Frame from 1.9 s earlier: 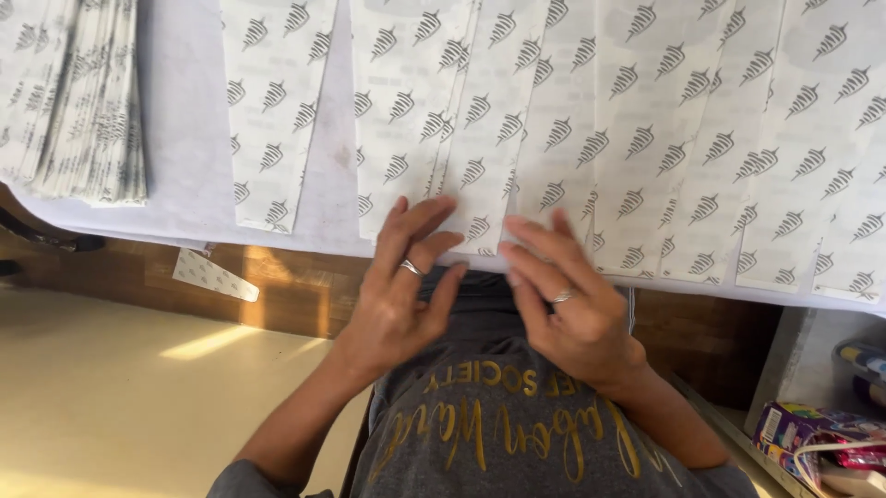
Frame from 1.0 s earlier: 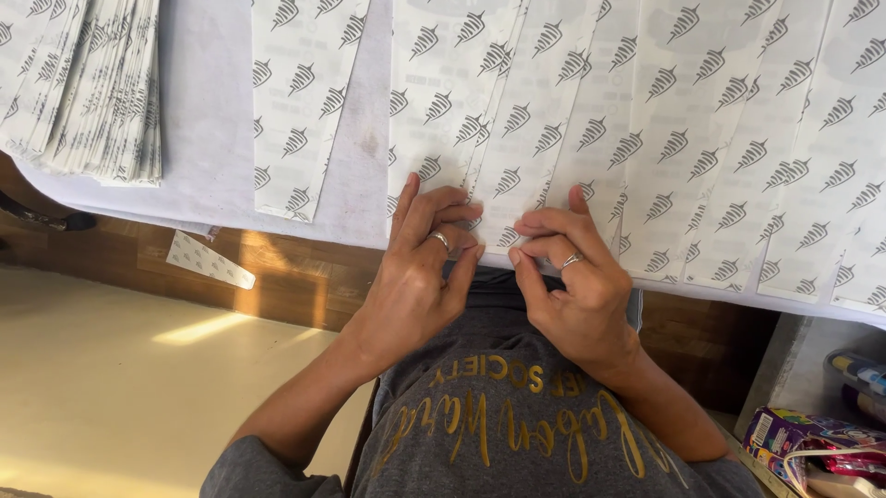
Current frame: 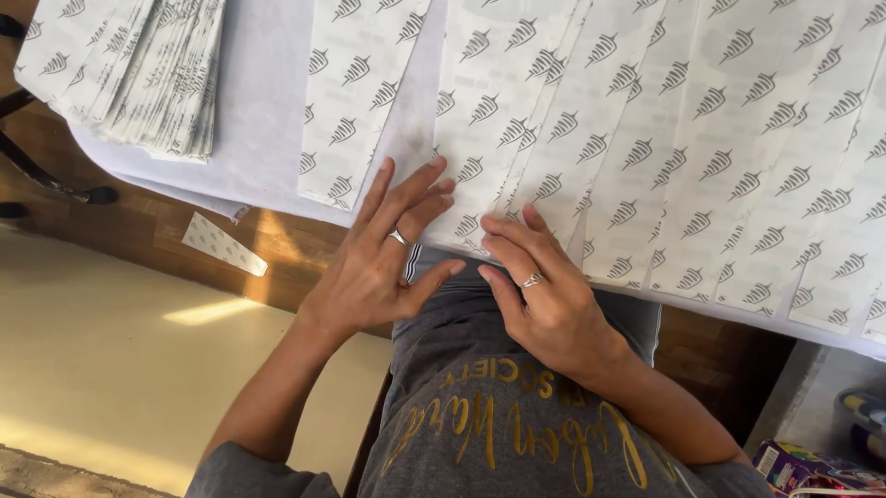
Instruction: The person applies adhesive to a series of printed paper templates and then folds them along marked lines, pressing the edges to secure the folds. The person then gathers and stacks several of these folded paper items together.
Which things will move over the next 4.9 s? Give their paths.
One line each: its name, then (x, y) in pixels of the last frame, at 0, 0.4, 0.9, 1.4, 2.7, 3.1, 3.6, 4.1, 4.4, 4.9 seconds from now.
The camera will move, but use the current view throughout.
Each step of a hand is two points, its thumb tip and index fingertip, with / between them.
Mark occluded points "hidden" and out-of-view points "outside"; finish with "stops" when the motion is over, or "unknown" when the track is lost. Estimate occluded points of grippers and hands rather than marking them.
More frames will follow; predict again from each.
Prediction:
bunch of printed white paper sleeves: (651, 145) (622, 140) (619, 140) (613, 141) (606, 137) (603, 139) (596, 132) (593, 139) stops
left hand: (473, 264)/(455, 201) (457, 240)/(448, 177) (433, 226)/(410, 180) (447, 244)/(446, 237) (461, 230)/(440, 213) (395, 233)/(388, 215) (378, 229)/(379, 227) (379, 214)/(363, 208) (375, 210)/(355, 195) (371, 206)/(358, 193)
right hand: (481, 263)/(480, 237) (483, 262)/(485, 244) (482, 254)/(487, 242) (486, 252)/(488, 248) (480, 231)/(483, 225) (443, 237)/(431, 216) (404, 236)/(410, 231) (404, 220)/(418, 223) (398, 220)/(408, 210) (410, 223)/(409, 214)

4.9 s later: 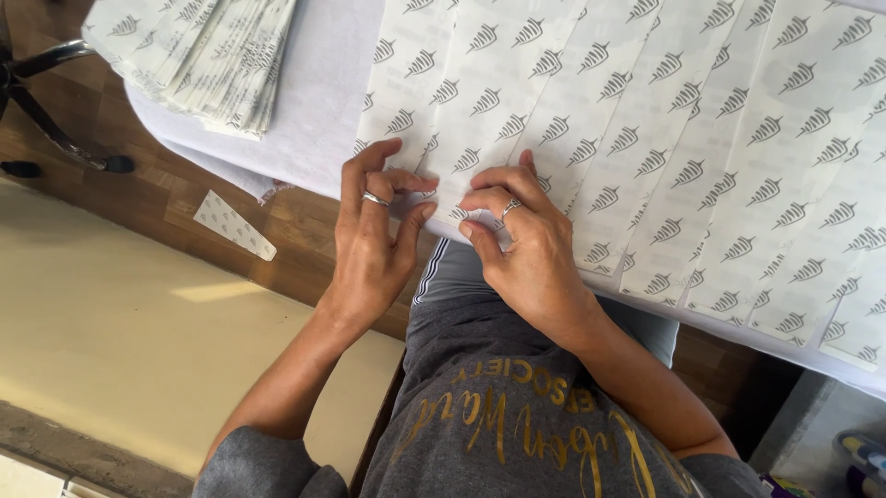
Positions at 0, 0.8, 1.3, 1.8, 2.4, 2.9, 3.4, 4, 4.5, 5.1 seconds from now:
bunch of printed white paper sleeves: (658, 152) (646, 140) (640, 139) (641, 141) (688, 151) (701, 142) (695, 152) (728, 141) (813, 134) (820, 113)
left hand: (427, 195)/(417, 181) (354, 195)/(352, 181) (353, 180)/(347, 179) (353, 173)/(328, 159) (360, 172)/(318, 153) (347, 154)/(345, 147) (502, 90)/outside (696, 172)/(670, 47) outside outside
right hand: (460, 216)/(463, 207) (378, 204)/(387, 189) (381, 188)/(392, 200) (378, 186)/(391, 182) (394, 188)/(401, 183) (444, 203)/(434, 175) outside (789, 269)/outside outside outside

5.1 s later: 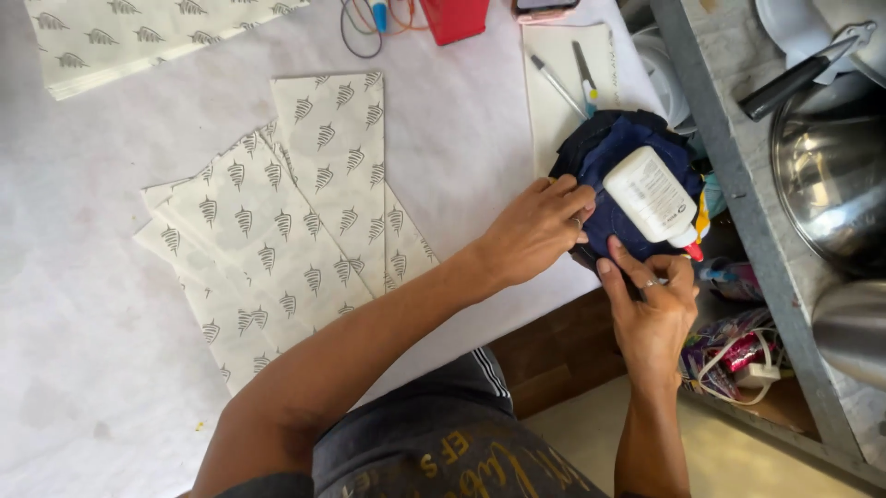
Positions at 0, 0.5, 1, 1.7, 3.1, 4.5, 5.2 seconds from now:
bunch of printed white paper sleeves: (291, 228) (291, 228) (291, 228) (254, 259) (229, 260) (174, 249) (311, 263)
left hand: (582, 233)/(584, 210) (571, 239)/(561, 226) (568, 209)/(548, 210) (241, 309)/(161, 295) (204, 351)/(184, 312) (154, 303)/(138, 265) (176, 333)/(81, 272)
right hand: (605, 264)/(616, 241) (613, 260)/(640, 237) (626, 273)/(635, 266) (310, 292)/(337, 239) (249, 316)/(247, 215) (324, 366)/(328, 259) (402, 255)/(422, 215)

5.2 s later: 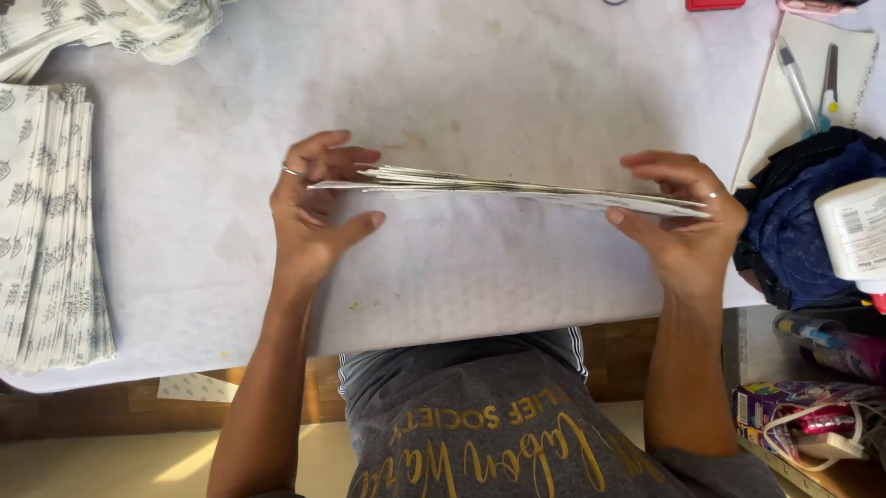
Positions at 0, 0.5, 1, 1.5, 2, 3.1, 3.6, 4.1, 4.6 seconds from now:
bunch of printed white paper sleeves: (505, 191) (536, 173) (554, 189) (552, 195) (547, 220) stops
left hand: (383, 215)/(335, 134) (443, 197)/(408, 124) (467, 219)/(418, 127) (453, 219)/(400, 139) (468, 230)/(420, 140) (475, 229)/(440, 156) (478, 229)/(444, 157) (481, 227)/(453, 161) (480, 226)/(453, 162)
right hand: (600, 209)/(643, 176) (671, 210)/(697, 192) (676, 238)/(753, 182) (684, 234)/(734, 202) (725, 222)/(734, 208) (693, 253)/(739, 232) (726, 243)/(735, 242) (701, 233)/(745, 208) (699, 251)/(707, 243)

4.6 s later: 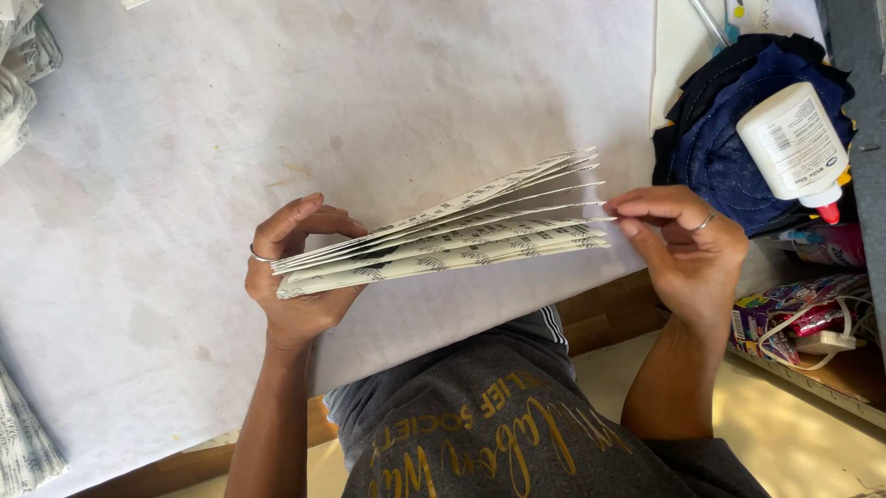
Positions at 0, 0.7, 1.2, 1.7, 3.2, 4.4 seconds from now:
bunch of printed white paper sleeves: (446, 235) (448, 235) (446, 237) (445, 235) (375, 377) (471, 431)
left hand: (377, 254)/(315, 202) (382, 259)/(316, 200) (388, 264)/(327, 204) (378, 255)/(338, 221) (603, 451)/(555, 439) (515, 354)/(513, 342)
right hand: (620, 216)/(624, 208) (593, 240)/(611, 232) (584, 264)/(624, 171) (568, 210)/(588, 164) (557, 412)/(602, 396) (516, 360)/(522, 326)

